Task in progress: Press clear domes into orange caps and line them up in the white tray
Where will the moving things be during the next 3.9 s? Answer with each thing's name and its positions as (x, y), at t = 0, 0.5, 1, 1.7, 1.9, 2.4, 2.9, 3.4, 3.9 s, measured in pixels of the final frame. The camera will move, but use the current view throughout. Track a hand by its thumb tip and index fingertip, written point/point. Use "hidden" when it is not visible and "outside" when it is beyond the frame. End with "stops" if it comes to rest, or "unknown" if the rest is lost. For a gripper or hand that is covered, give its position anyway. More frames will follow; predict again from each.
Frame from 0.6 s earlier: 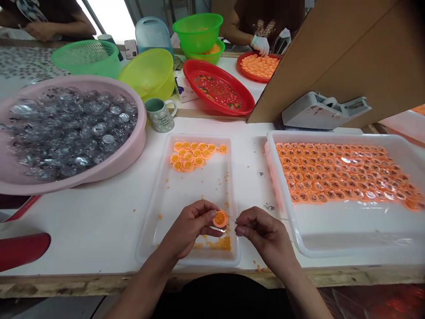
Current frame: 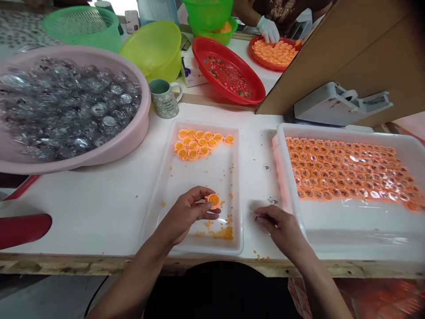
orange cap: (213, 201) (195, 204) (193, 206) (202, 212) (206, 210) (201, 204) (217, 204) (231, 214) (232, 219)
clear plastic dome: (255, 215) (254, 220) (254, 220) (254, 220) (254, 220) (254, 220) (253, 217) (236, 217) (234, 220)
left hand: (216, 202)/(217, 196) (199, 211)/(199, 204) (191, 215)/(195, 209) (198, 221)/(201, 216) (199, 221)/(203, 213) (203, 201)/(206, 194) (219, 206)/(222, 194) (235, 212)/(242, 207) (234, 219)/(243, 208)
right hand: (261, 215)/(256, 212) (209, 223)/(199, 225) (222, 229)/(210, 229) (208, 217)/(200, 220) (212, 211)/(211, 214) (276, 216)/(268, 214) (256, 220)/(258, 220) (235, 215)/(238, 215) (242, 217)/(241, 219)

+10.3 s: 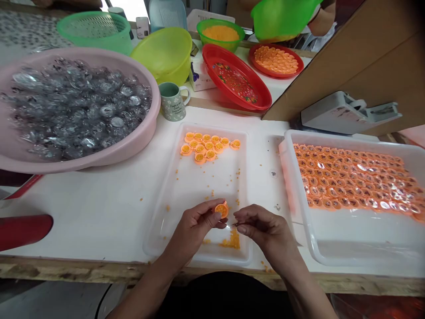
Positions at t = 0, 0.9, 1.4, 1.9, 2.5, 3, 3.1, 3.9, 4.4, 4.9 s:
orange cap: (221, 210) (231, 218) (233, 219) (229, 208) (235, 206) (337, 189) (338, 215) (309, 226) (309, 226) hidden
orange cap: (199, 158) (199, 158) (199, 158) (199, 158) (199, 158) (198, 160) (198, 160) (197, 163) (211, 205) (224, 214)
clear plastic dome: (235, 223) (233, 221) (234, 222) (231, 209) (247, 207) (358, 189) (352, 214) (319, 224) hidden hidden
clear plastic dome: (276, 233) (276, 233) (276, 233) (276, 233) (276, 233) (276, 233) (276, 233) hidden hidden (264, 227)
left hand: (224, 212)/(228, 202) (233, 226)/(238, 216) (233, 223)/(240, 214) (231, 213)/(231, 205) (228, 209)/(227, 200) unknown
right hand: (237, 226)/(236, 215) (241, 227)/(238, 228) (247, 232)/(236, 227) (235, 217)/(237, 204) (241, 210)/(244, 205) (340, 196)/(340, 193) (344, 217)/(349, 215) (287, 243)/(274, 237) (270, 243)/(262, 233) (272, 234)/(268, 223)

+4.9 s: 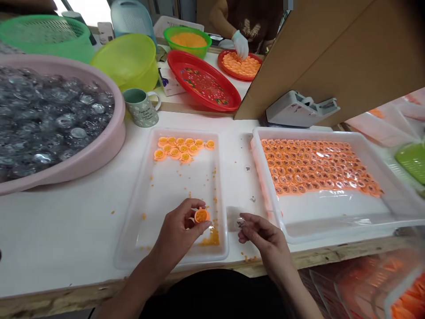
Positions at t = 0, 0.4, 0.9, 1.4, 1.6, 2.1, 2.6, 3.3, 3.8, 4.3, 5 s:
orange cap: (201, 215) (211, 218) (217, 230) (220, 222) (221, 224) (221, 224) (221, 226) (219, 216) (298, 207) (285, 198) hidden
orange cap: (185, 158) (185, 158) (185, 158) (185, 158) (185, 158) (185, 158) (185, 158) (185, 158) hidden hidden (209, 214)
clear plastic dome: (240, 222) (234, 226) (219, 230) (221, 226) (221, 228) (221, 230) (221, 231) (219, 219) (298, 206) (284, 197) hidden
left hand: (208, 220)/(206, 209) (215, 225)/(216, 209) (218, 235)/(229, 231) (221, 229)/(228, 217) (221, 231)/(229, 220) (219, 228)/(229, 219) (218, 230)/(228, 219) (217, 220)/(223, 212) unknown
right hand: (244, 226)/(242, 216) (235, 231)/(237, 226) (225, 226)/(214, 229) (229, 229)/(226, 230) (230, 230)/(227, 231) (232, 231)/(229, 228) (231, 233)/(225, 230) (223, 218)/(220, 217) (306, 206)/(303, 207) (293, 200)/(289, 198) (255, 210)/(253, 212)

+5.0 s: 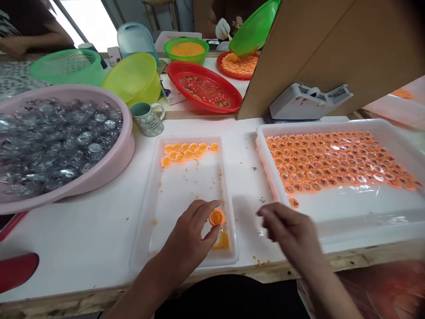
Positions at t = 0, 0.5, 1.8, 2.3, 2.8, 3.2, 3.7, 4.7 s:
orange cap: (217, 217) (194, 228) (178, 217) (184, 215) (201, 213) (201, 217) (206, 223) (206, 221)
clear plastic dome: (254, 168) (254, 168) hidden (250, 186) (224, 218) (211, 218) (212, 228) (212, 229)
left hand: (214, 223)/(223, 205) (195, 233)/(203, 217) (182, 224)/(185, 212) (188, 220)/(193, 209) (202, 214)/(209, 204) (210, 226)/(216, 215) (211, 230)/(220, 219) (209, 225)/(214, 214)
right hand: (263, 212)/(262, 214) (208, 218)/(210, 217) (248, 184)/(243, 181) (251, 189)/(248, 184) (223, 216)/(221, 212) (216, 220)/(209, 219) (222, 231)/(210, 227) (221, 227)/(217, 229)

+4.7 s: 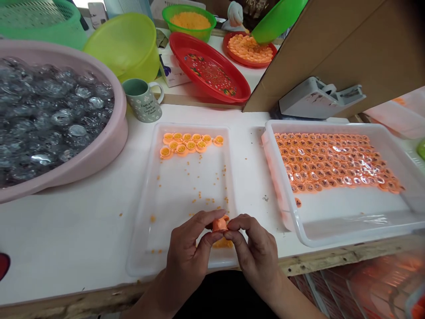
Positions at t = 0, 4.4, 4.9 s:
left hand: (220, 228)/(226, 216) outside unknown

